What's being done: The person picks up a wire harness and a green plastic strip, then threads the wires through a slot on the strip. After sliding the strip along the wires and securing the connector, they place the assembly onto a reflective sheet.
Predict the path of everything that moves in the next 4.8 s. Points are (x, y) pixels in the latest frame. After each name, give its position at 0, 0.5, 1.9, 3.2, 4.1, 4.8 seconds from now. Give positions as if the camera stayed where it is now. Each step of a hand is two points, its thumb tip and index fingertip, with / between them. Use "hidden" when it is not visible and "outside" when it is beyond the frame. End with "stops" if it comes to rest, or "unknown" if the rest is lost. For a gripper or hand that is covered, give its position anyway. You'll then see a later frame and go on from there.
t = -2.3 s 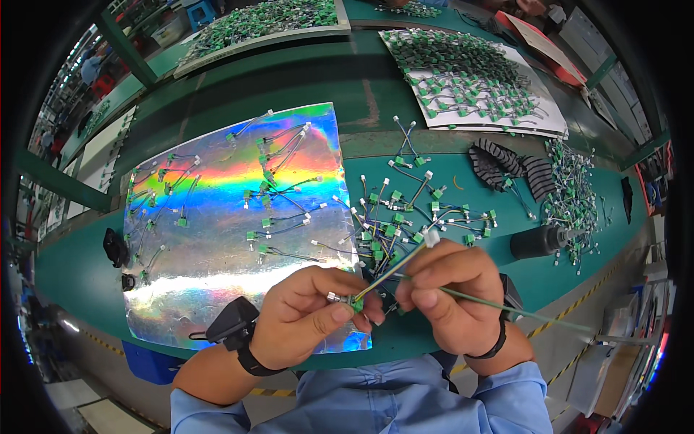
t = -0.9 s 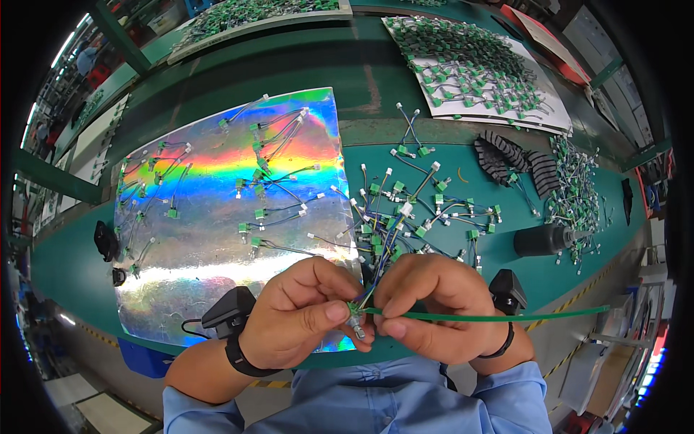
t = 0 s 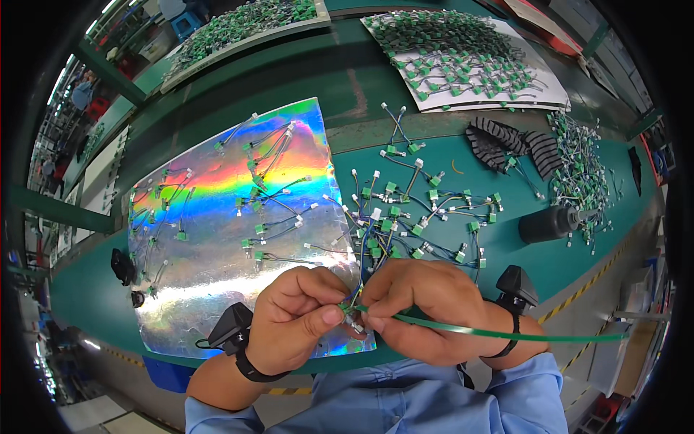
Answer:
wire harness with green potentiometer and white connector: (361, 271) (363, 291) (380, 306) (391, 294) (350, 276) (362, 284)
long green plastic strip: (493, 334) (493, 300) (488, 305) (493, 332) (482, 317) (472, 330)
left hand: (336, 315)/(333, 302) (335, 323)/(336, 309) (333, 331)/(343, 321) (346, 321)/(340, 308) (320, 304)/(337, 284) (321, 317)/(347, 305)
right hand: (379, 323)/(384, 315) (382, 328)/(385, 323) (385, 341)/(386, 337) (376, 313)/(372, 301) (383, 327)/(367, 318) (382, 337)/(379, 327)

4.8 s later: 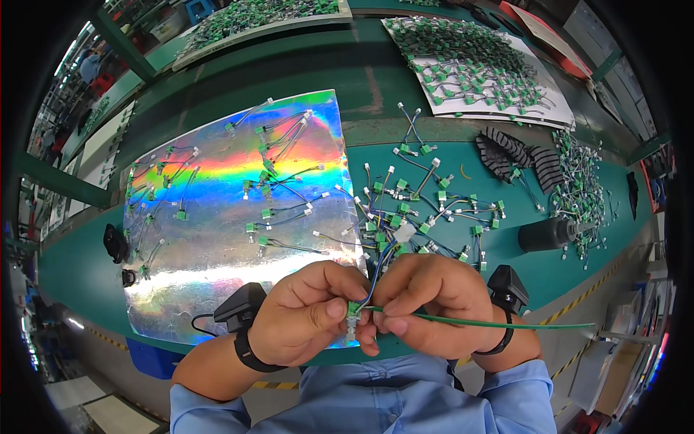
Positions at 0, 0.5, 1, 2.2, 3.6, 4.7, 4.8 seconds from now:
wire harness with green potentiometer and white connector: (376, 275) (370, 282) (371, 288) (395, 283) (406, 291) (394, 271) (393, 271)
long green plastic strip: (483, 323) (483, 326) (484, 326) (491, 337) (492, 333) (480, 349) (480, 349)
left hand: (332, 305)/(360, 295) (336, 305)/(357, 297) (337, 304)/(359, 298) (349, 301)/(366, 293) (353, 308)/(367, 291) (347, 297)/(362, 284) (346, 297)/(362, 284)

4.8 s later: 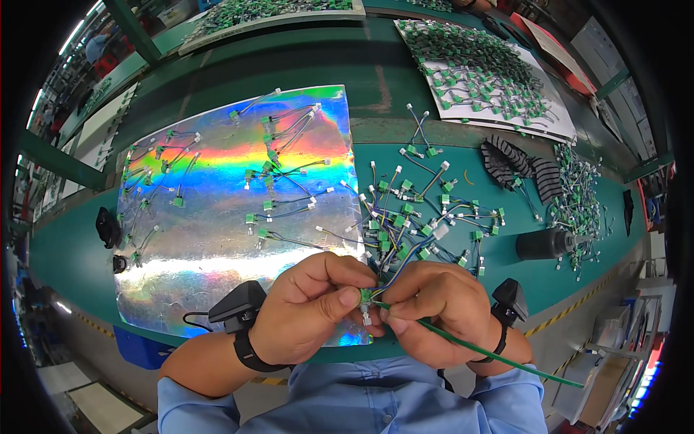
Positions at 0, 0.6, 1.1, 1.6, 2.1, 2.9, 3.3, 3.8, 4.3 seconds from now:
wire harness with green potentiometer and white connector: (399, 271) (397, 263) (405, 285) (398, 276) (402, 283) (399, 289) (392, 278) (395, 274) (372, 281)
long green plastic strip: (483, 352) (467, 362) (500, 319) (495, 334) (499, 330) (489, 319) (491, 326) (485, 332) (433, 334)
left hand: (350, 295)/(366, 283) (351, 290)/(363, 275) (355, 300)/(370, 289) (348, 300)/(365, 283) (352, 301)/(368, 288) (348, 303)/(364, 291) (346, 302)/(365, 289) (349, 296)/(363, 281) (352, 276)/(362, 271)
right hand: (389, 318)/(403, 310) (385, 312)/(396, 304) (398, 317)/(401, 311) (396, 322)/(404, 311) (393, 322)/(396, 315) (393, 328)/(391, 324) (396, 324)/(406, 314) (395, 328)/(400, 320) (391, 294)/(377, 277)

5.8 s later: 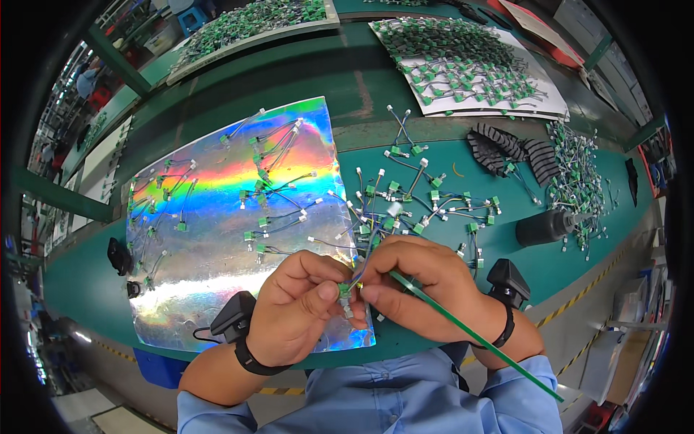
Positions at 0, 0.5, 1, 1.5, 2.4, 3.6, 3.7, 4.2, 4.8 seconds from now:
wire harness with green potentiometer and white connector: (363, 263) (383, 275) (388, 280) (372, 269) (367, 295) (359, 248) (352, 248) (379, 274) (389, 280)
long green plastic strip: (475, 335) (471, 345) (459, 364) (483, 331) (501, 319) (433, 299) (466, 299) (472, 320) (470, 335)
left hand: (326, 287)/(338, 277) (339, 290)/(335, 280) (342, 294)/(339, 282) (335, 291)/(343, 280) (353, 315)/(355, 287) (343, 313)/(347, 289) (337, 310)/(339, 290) (352, 323)/(341, 298) (356, 331)/(351, 304)
right hand: (368, 294)/(366, 277) (365, 297)/(368, 285) (364, 294)/(374, 287) (376, 290)/(381, 282) (372, 287)/(381, 281) (378, 306)/(385, 277) (388, 309)/(393, 283) (380, 325)/(377, 313) (385, 331)/(384, 322)

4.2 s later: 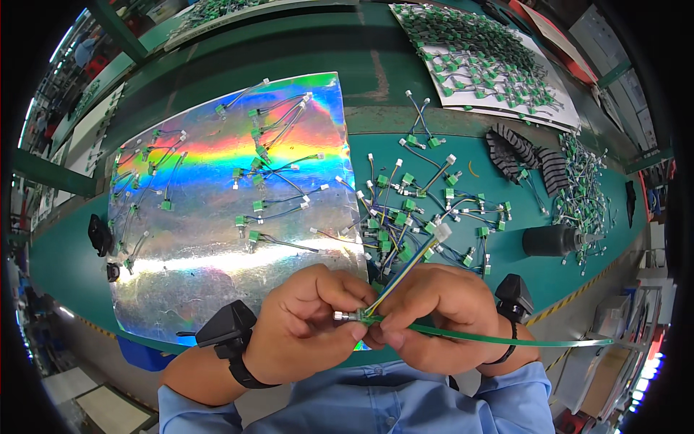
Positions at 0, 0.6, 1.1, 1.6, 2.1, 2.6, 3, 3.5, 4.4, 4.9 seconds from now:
wire harness with green potentiometer and white connector: (395, 280) (406, 287) (415, 300) (409, 288) (408, 287) (402, 276) (407, 278) (389, 260) (401, 273) (391, 260)
long green plastic strip: (493, 340) (488, 353) (496, 353) (486, 366) (487, 369) (441, 383) (438, 385) (467, 370) (508, 344) (514, 333)
left hand: (361, 333)/(351, 304) (363, 340)/(362, 313) (367, 352)/(363, 324) (369, 343)/(366, 320) (363, 337)/(363, 317) (366, 335)/(355, 316) (367, 336)/(359, 313) (365, 327)/(351, 301) (363, 323)/(359, 306) (351, 317)/(348, 293)
right hand: (393, 337)/(395, 326) (396, 343)/(400, 336) (400, 346)/(404, 338) (399, 345)/(410, 342) (393, 335)/(410, 335) (382, 332)/(394, 333) (387, 329)/(398, 329) (397, 314)/(408, 309) (397, 326)/(405, 317) (404, 324)/(413, 309)

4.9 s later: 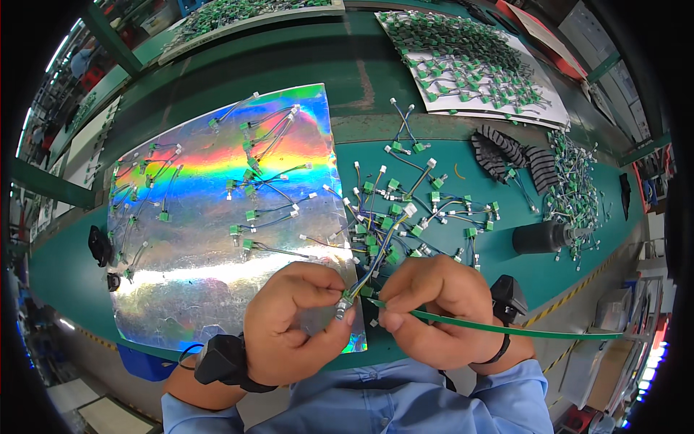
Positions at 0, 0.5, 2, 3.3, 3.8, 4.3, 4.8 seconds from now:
wire harness with green potentiometer and white connector: (376, 263) (380, 270) (391, 281) (388, 276) (389, 273) (381, 265) (377, 266)
long green plastic strip: (499, 329) (483, 348) (487, 340) (499, 356) (497, 343) (514, 307) (512, 310)
left hand: (340, 319)/(335, 295) (351, 324)/(343, 307) (341, 323)/(342, 290) (341, 325)/(337, 294) (342, 319)/(344, 303) stops
right hand: (390, 323)/(396, 308) (375, 324)/(381, 313) (381, 327)/(391, 316) (387, 314)/(392, 306) (369, 315)/(381, 302) (383, 315)/(394, 313) (371, 305)/(377, 297)

